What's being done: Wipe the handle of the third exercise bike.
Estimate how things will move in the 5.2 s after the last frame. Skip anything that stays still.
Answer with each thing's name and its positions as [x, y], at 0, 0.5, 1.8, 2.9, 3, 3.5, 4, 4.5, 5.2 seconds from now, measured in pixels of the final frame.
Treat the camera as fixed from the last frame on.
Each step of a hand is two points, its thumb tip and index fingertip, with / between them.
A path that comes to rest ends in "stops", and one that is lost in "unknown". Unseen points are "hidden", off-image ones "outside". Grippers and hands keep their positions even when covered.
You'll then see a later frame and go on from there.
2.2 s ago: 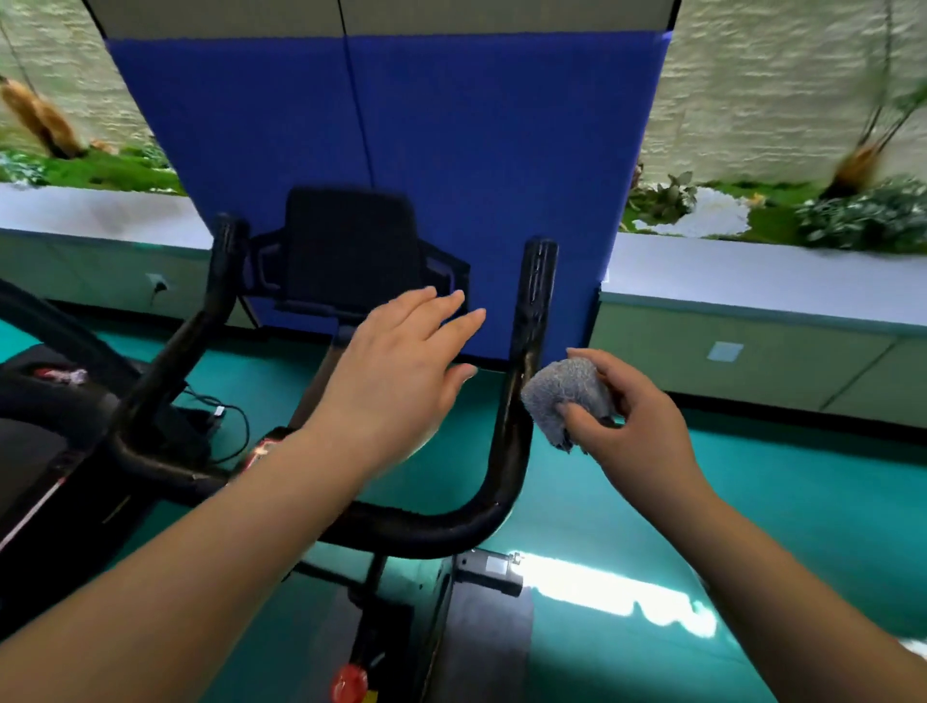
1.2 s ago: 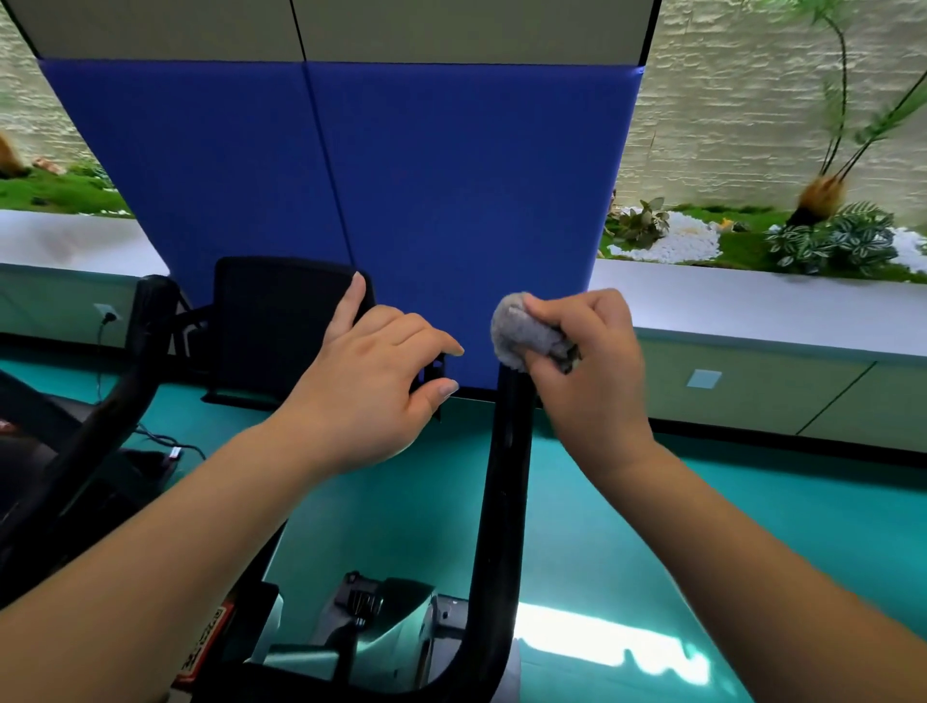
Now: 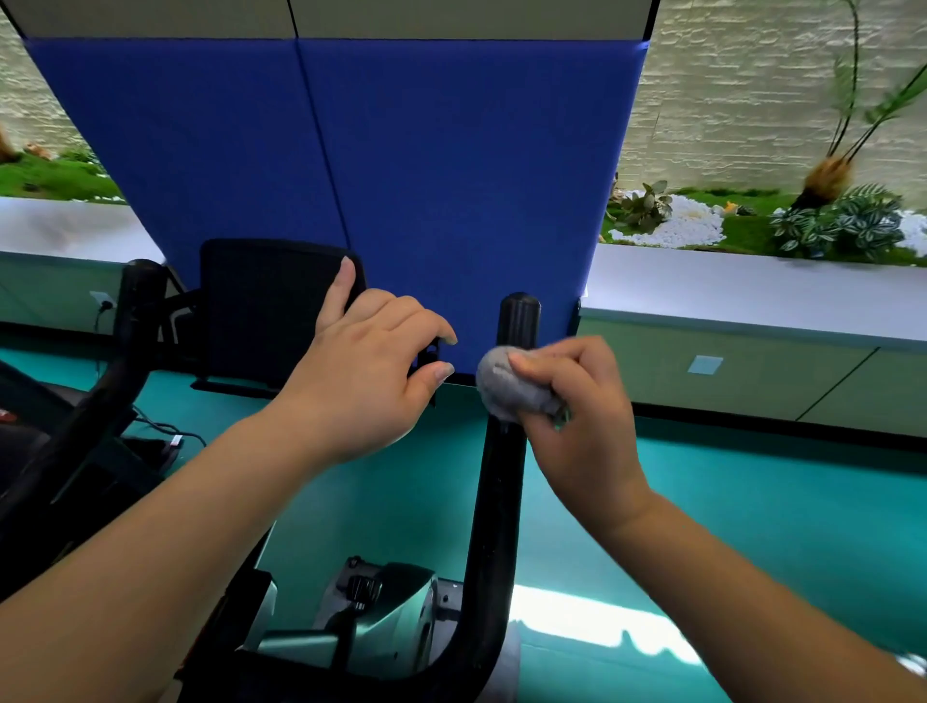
small gray cleaning cloth: [513, 384] [532, 376] [541, 383] [475, 347] [474, 377] [476, 367] [474, 403] [477, 424] [475, 483]
left hand: [449, 359]/[450, 338] [449, 357]/[447, 340] [447, 356]/[446, 340] [443, 404]/[412, 315] [436, 407]/[407, 313] [422, 380]/[407, 309] [404, 369]/[405, 308] [392, 365]/[404, 308] [421, 398]/[417, 315]
right hand: [520, 390]/[518, 356] [533, 381]/[551, 362] [538, 395]/[561, 384] [481, 354]/[452, 356] [483, 378]/[459, 371] [482, 367]/[464, 362] [471, 406]/[473, 397] [479, 431]/[441, 424] [492, 485]/[446, 469]

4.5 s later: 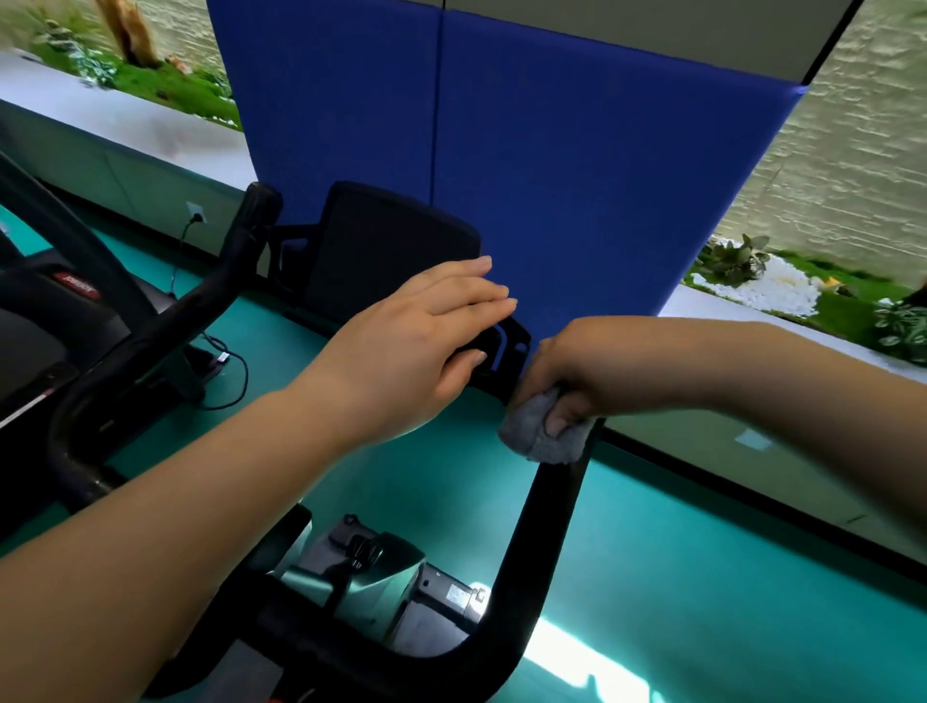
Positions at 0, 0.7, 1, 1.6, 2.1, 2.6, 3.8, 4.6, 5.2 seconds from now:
small gray cleaning cloth: [542, 431] [528, 489] [545, 508] [553, 478] [567, 446] [598, 489] [583, 520] [544, 578] [524, 567]
left hand: [476, 349]/[504, 296] [494, 389]/[515, 306] [495, 392]/[514, 305] [518, 418]/[519, 299] [524, 414]/[533, 311] [516, 417]/[535, 313] [505, 413]/[534, 315] [483, 420]/[524, 318] [313, 542]/[349, 479]
right hand: [542, 439]/[505, 419] [545, 496]/[503, 466] [565, 514]/[532, 472] [552, 496]/[560, 453] [563, 463]/[574, 429] [571, 485]/[614, 489] [564, 513]/[562, 514] [544, 601]/[546, 529] [503, 578]/[515, 512]

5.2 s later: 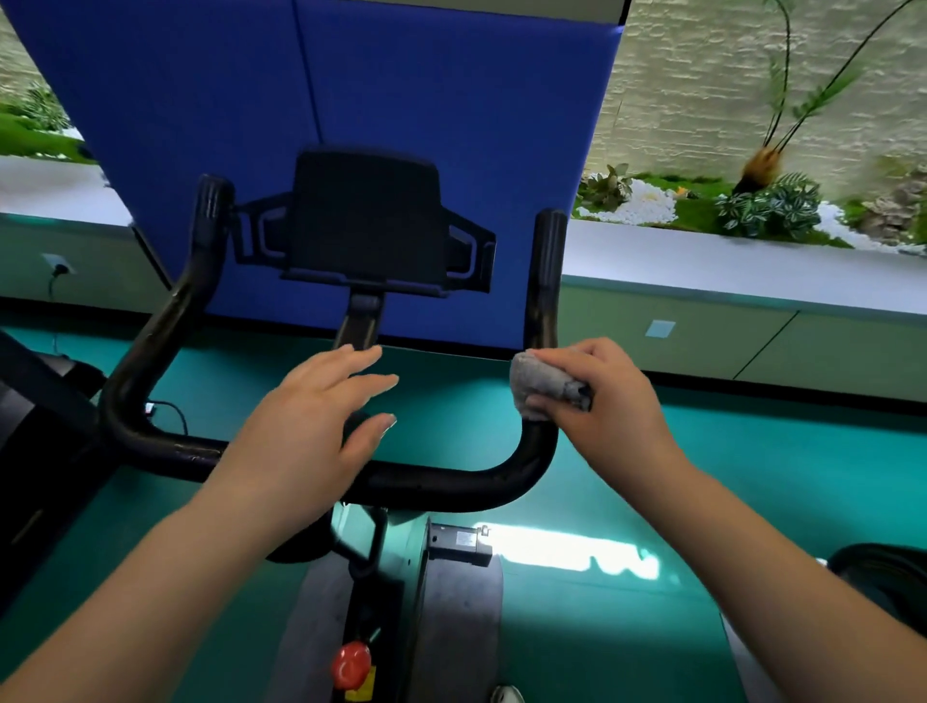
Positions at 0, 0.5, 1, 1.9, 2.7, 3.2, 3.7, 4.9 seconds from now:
small gray cleaning cloth: [542, 384] [551, 421] [540, 460] [470, 460] [403, 460] [449, 440] [462, 439] [491, 438]
left hand: [389, 416]/[396, 370] [340, 428]/[350, 399] [337, 431]/[349, 402] [306, 433]/[338, 399] [294, 439]/[336, 404] [295, 441]/[337, 404] [293, 441]/[337, 404] [325, 436]/[344, 413]
right hand: [529, 400]/[525, 350] [544, 438]/[545, 386] [543, 476]/[526, 428] [494, 473]/[454, 428] [418, 471]/[375, 444] [442, 456]/[453, 450] [466, 457]/[459, 448] [506, 463]/[462, 447]

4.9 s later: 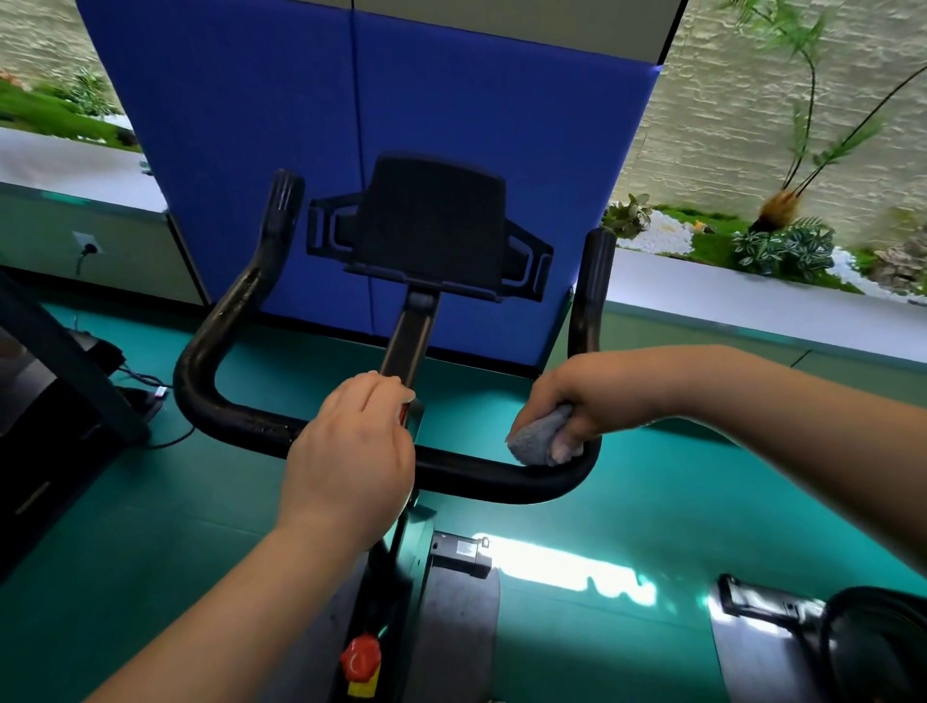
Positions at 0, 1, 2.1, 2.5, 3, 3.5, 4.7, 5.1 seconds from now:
small gray cleaning cloth: [540, 436] [602, 384] [552, 470] [558, 428] [596, 407] [598, 371] [458, 531] [443, 509]
right hand: [554, 461]/[510, 443] [599, 397]/[582, 364] [541, 485]/[537, 449] [605, 415]/[585, 396] [616, 381]/[574, 372] [614, 346]/[575, 344] [471, 504]/[466, 490] [408, 489]/[414, 472]

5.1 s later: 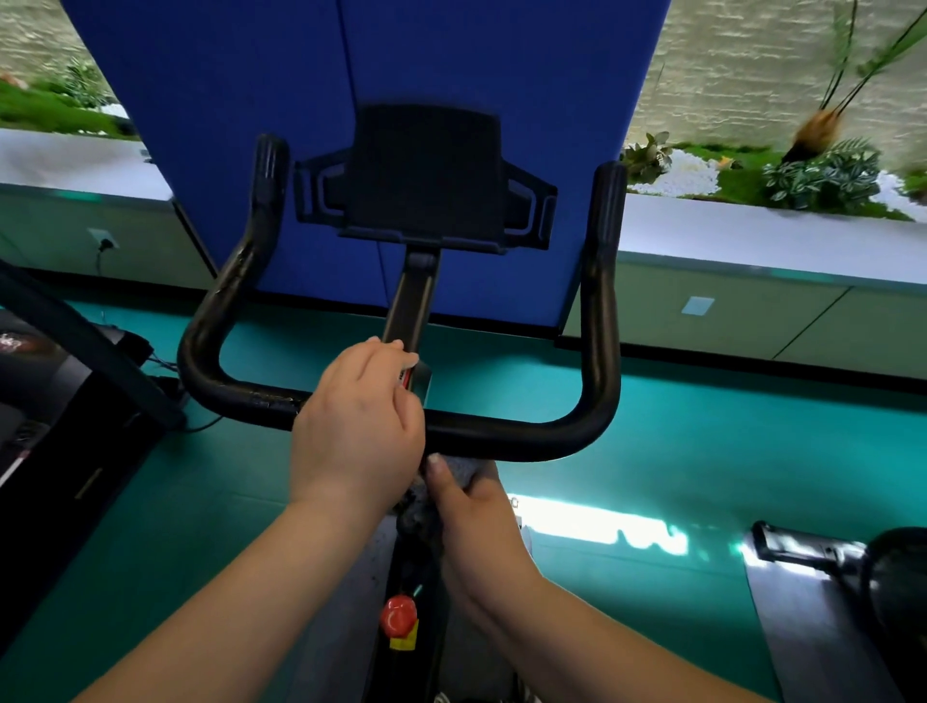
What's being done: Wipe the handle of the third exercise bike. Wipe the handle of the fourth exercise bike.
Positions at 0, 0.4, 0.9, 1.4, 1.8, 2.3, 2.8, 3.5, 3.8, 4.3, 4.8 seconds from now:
small gray cleaning cloth: [461, 473] [544, 491] [640, 339] [553, 447] [577, 391] [592, 289] [596, 197] [625, 332] [678, 361] [827, 369] [838, 305]
left hand: [391, 385]/[411, 361] [391, 387]/[409, 364] [389, 388]/[409, 365] [394, 388]/[411, 367] [395, 386]/[412, 364] [400, 383]/[416, 365] [453, 362]/[440, 316] [464, 362]/[456, 334] [528, 376]/[527, 336] [743, 410]/[735, 354] [767, 338]/[752, 282]
right hand: [423, 455]/[429, 438] [554, 457]/[547, 457] [608, 336]/[624, 302] [538, 446]/[534, 409] [562, 395]/[542, 376] [585, 296]/[571, 278] [596, 199]/[579, 186] [603, 336]/[588, 308] [658, 360]/[649, 329] [811, 371]/[801, 343] [820, 310]/[815, 290]

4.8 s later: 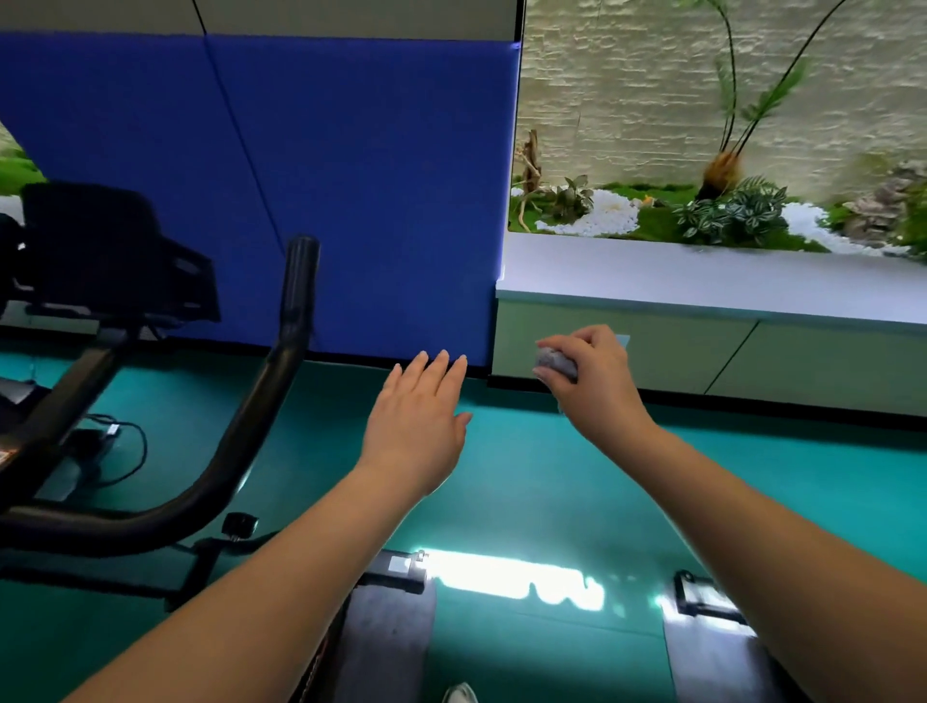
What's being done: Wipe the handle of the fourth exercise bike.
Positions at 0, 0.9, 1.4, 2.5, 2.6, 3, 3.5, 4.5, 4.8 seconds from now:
small gray cleaning cloth: [556, 362] [532, 253] [462, 232] [310, 220] [293, 227] [209, 254] [96, 289] outside outside
left hand: [470, 401]/[460, 343] [477, 290]/[464, 264] [426, 274]/[409, 256] [306, 273]/[281, 272] [294, 281]/[269, 281] [228, 310]/[200, 314] [135, 345]/[101, 356] [4, 448]/outside [5, 474]/outside
right hand: [538, 369]/[538, 348] [524, 259]/[521, 248] [456, 235]/[451, 229] [309, 223]/[303, 224] [294, 231]/[283, 230] [210, 258]/[191, 255] [98, 291]/[74, 294] outside outside

